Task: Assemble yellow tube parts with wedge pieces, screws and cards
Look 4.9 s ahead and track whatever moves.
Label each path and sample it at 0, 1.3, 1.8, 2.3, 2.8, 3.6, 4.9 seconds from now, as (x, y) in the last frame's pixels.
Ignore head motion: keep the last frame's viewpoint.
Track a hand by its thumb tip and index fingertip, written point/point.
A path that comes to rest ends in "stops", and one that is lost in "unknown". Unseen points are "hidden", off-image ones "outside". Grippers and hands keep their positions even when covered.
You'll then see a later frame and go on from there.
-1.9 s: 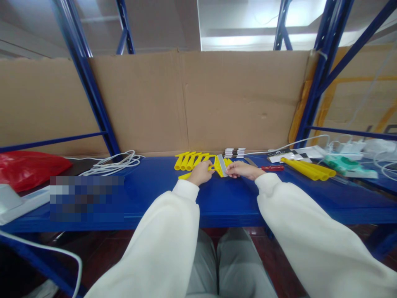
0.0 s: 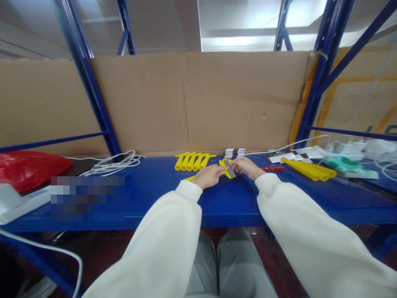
yellow wedge clamp plate: hidden (230, 165) (232, 163) (239, 155) (236, 156) (225, 168) (225, 170)

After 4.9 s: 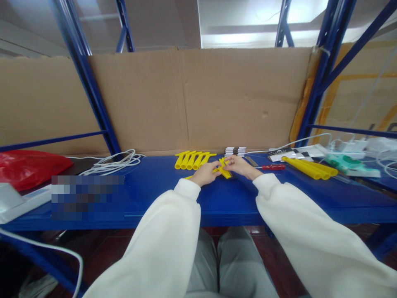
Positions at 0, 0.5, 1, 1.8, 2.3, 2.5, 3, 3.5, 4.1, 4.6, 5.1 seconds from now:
right hand: (222, 168)/(223, 161) (227, 162)/(225, 161) (227, 163)/(222, 163) (226, 163)/(222, 163) (223, 167)/(220, 161) (222, 167)/(219, 161) (222, 169)/(219, 162) (221, 173)/(219, 164) (251, 163)/(242, 161) (247, 164)/(238, 163) (242, 163)/(235, 163)

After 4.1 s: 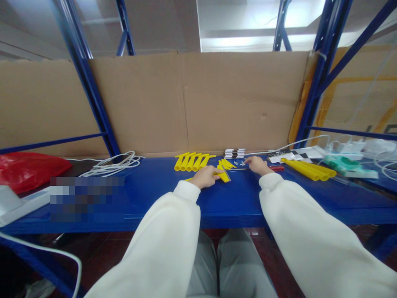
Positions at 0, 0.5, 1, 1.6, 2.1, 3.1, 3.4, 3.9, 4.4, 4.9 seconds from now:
small silver screw: hidden hidden hidden (237, 166) (237, 166) (227, 163) (227, 163) (228, 162) (228, 164) (226, 168)
right hand: (250, 164)/(242, 163) (246, 165)/(237, 164) (241, 164)/(234, 164) (238, 167)/(236, 167) (235, 167)/(236, 167) (227, 160)/(231, 159) (227, 160)/(231, 158) (226, 161)/(231, 159) (225, 165)/(227, 166) (224, 167)/(227, 170)

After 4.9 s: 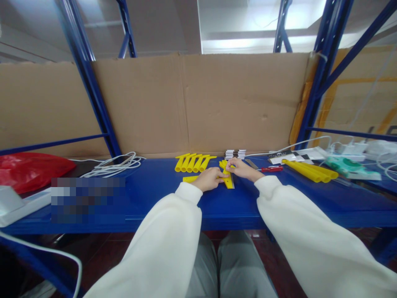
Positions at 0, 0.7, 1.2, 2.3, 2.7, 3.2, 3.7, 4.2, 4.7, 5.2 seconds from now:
yellow wedge clamp plate: (228, 178) (229, 179) (231, 181) (229, 174) (223, 168) stops
left hand: (223, 180)/(228, 177) (223, 182)/(229, 179) (225, 182)/(231, 180) (223, 177)/(229, 173) (219, 171)/(224, 167) (219, 173)/(224, 167) (219, 173)/(224, 168) (220, 174)/(225, 170) (219, 174)/(224, 166) (219, 173)/(223, 163)
right hand: (225, 168)/(227, 171) (227, 169)/(226, 171) (227, 172)/(228, 173) (228, 163)/(226, 159) (223, 169)/(225, 169) (222, 171)/(226, 171) stops

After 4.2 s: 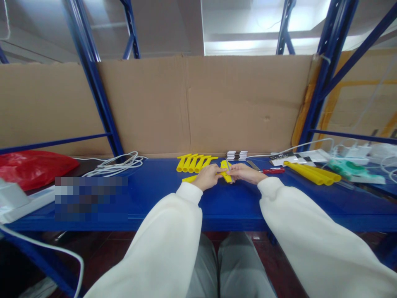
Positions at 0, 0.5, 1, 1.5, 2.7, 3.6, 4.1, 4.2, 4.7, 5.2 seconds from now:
yellow wedge clamp plate: (226, 172) (225, 173) (225, 171) (224, 170) (221, 168) (221, 168) (221, 168) (221, 168) (219, 162) (220, 164)
left hand: (220, 175)/(226, 171) (220, 175)/(225, 167) (219, 174)/(224, 164) (217, 173)/(223, 164) (219, 170)/(224, 163) (220, 171)/(224, 165) (220, 171)/(224, 164) (220, 170)/(224, 164) (219, 165)/(221, 158) (220, 168)/(220, 166)
right hand: (222, 173)/(228, 174) (220, 174)/(227, 176) (221, 171)/(228, 173) (222, 170)/(226, 173) (247, 168)/(242, 168) (244, 167)/(239, 167) (241, 169)/(242, 170) stops

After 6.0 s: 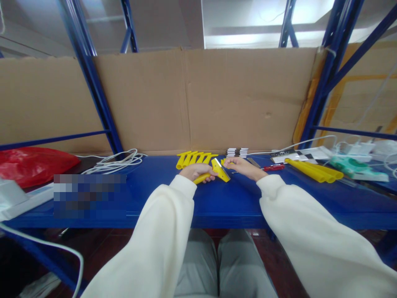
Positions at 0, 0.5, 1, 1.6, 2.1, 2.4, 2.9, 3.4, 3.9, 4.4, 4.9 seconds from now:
yellow T-shaped tube handle: (204, 176) (202, 174) (208, 177) (210, 181) (211, 183) (211, 182) (211, 183) (211, 183) (207, 181) stops
left hand: (218, 176)/(214, 177) (215, 171)/(213, 171) (221, 164)/(221, 163) (222, 166)/(223, 163) (223, 168)/(224, 165) (222, 168)/(224, 166) (224, 168)/(224, 165) (222, 168)/(223, 164) (215, 166)/(214, 163) stops
right hand: (221, 165)/(223, 167) (220, 169)/(224, 169) (224, 157)/(227, 159) (223, 161)/(227, 162) (224, 165)/(227, 161) (224, 165)/(228, 161) (225, 164)/(226, 160) (225, 159)/(228, 160) (263, 161)/(261, 162) (268, 170)/(262, 170) (264, 166)/(260, 166)

